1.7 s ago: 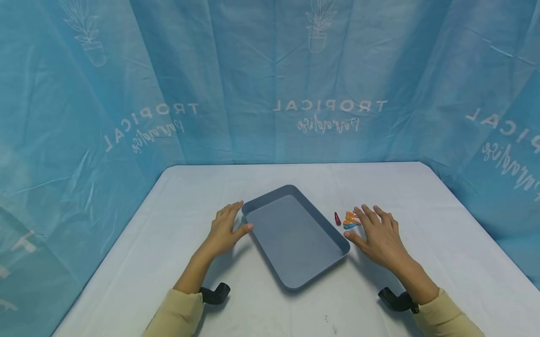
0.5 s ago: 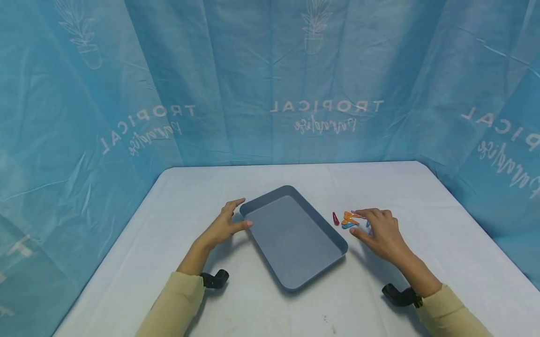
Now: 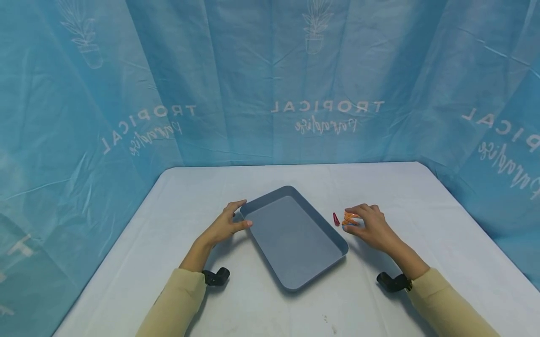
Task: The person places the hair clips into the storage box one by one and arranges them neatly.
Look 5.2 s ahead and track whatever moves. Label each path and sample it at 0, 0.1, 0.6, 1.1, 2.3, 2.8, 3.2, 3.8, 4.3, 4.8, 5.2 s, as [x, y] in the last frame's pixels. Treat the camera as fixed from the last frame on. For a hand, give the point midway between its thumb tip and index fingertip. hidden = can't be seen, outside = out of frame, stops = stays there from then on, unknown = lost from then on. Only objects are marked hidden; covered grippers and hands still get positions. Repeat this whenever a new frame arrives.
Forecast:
gray-blue rectangular tray: [293, 238] [293, 238] [293, 238] [293, 238] [297, 248] [300, 253] [302, 255] stops
red hair clip: [336, 220] [336, 220] [336, 220] [336, 220] [336, 220] [335, 219] [336, 219] [334, 212] [325, 206] [304, 210] [290, 215]
left hand: [244, 211] [244, 211] [245, 212] [244, 211] [245, 223] [247, 228] stops
right hand: [338, 219] [337, 218] [334, 216] [332, 216] [329, 217] [328, 219] [328, 218] [327, 212] [317, 207] [298, 210] [284, 216]

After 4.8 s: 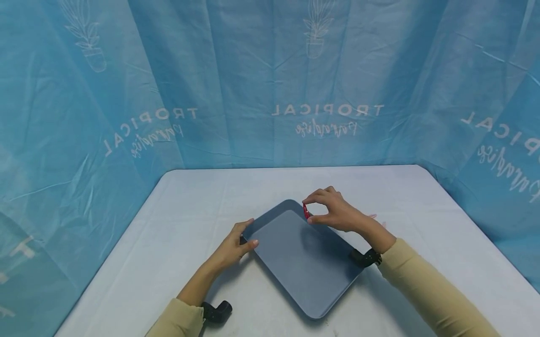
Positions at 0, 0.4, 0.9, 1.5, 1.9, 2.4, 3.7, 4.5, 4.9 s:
red hair clip: [305, 212] [291, 217] [280, 228] [273, 246] [270, 254] [269, 260] stops
right hand: [299, 212] [285, 218] [274, 229] [266, 245] [264, 254] [261, 259] [263, 261] [290, 228] [310, 214]

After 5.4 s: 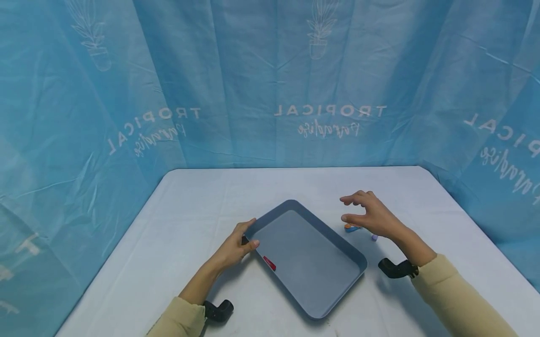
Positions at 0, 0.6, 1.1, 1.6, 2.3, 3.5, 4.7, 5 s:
light pink hair clip: [386, 229] [386, 229] [386, 229] [386, 229] [386, 228] [385, 227] [352, 212] [341, 213]
right hand: [335, 209] [357, 211] [374, 217] [377, 225] [378, 227] [377, 227] [345, 213] [333, 212]

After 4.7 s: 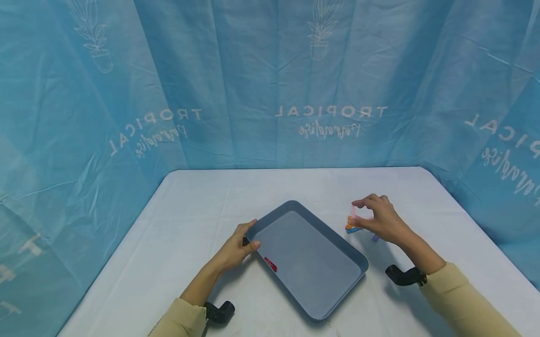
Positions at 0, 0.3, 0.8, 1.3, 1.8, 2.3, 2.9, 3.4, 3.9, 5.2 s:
light pink hair clip: [353, 213] [342, 213] [324, 216] [305, 225] [291, 233] [281, 243] [276, 253] [275, 256] stops
right hand: [346, 214] [334, 213] [316, 217] [298, 225] [284, 233] [273, 243] [268, 252] [268, 256] [268, 259] [274, 244]

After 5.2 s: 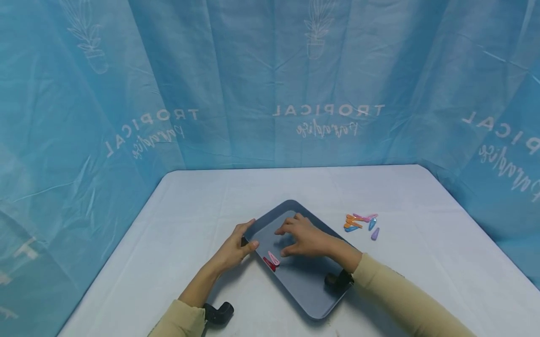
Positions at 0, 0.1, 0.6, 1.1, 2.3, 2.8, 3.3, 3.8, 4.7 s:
purple hair clip: [375, 234] [375, 234] [375, 234] [375, 234] [375, 234] [375, 234] [374, 233] [375, 232] [362, 223]
right hand: [272, 244] [275, 240] [295, 224] [318, 216] [364, 226] [368, 232] [368, 233] [369, 231] [355, 222]

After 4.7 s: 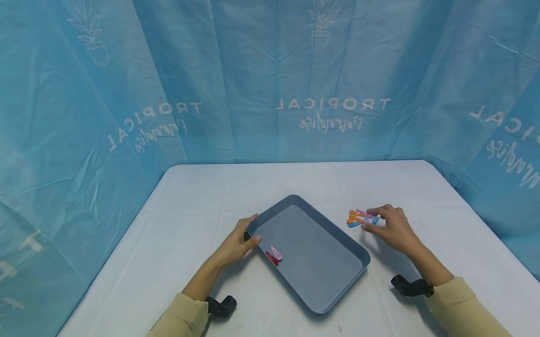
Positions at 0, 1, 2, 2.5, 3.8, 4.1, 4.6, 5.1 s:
purple hair clip: [366, 219] [322, 212] [292, 227] [284, 238] [281, 249] stops
right hand: [358, 218] [314, 212] [284, 227] [276, 237] [273, 249] [272, 249] [272, 250] [274, 245]

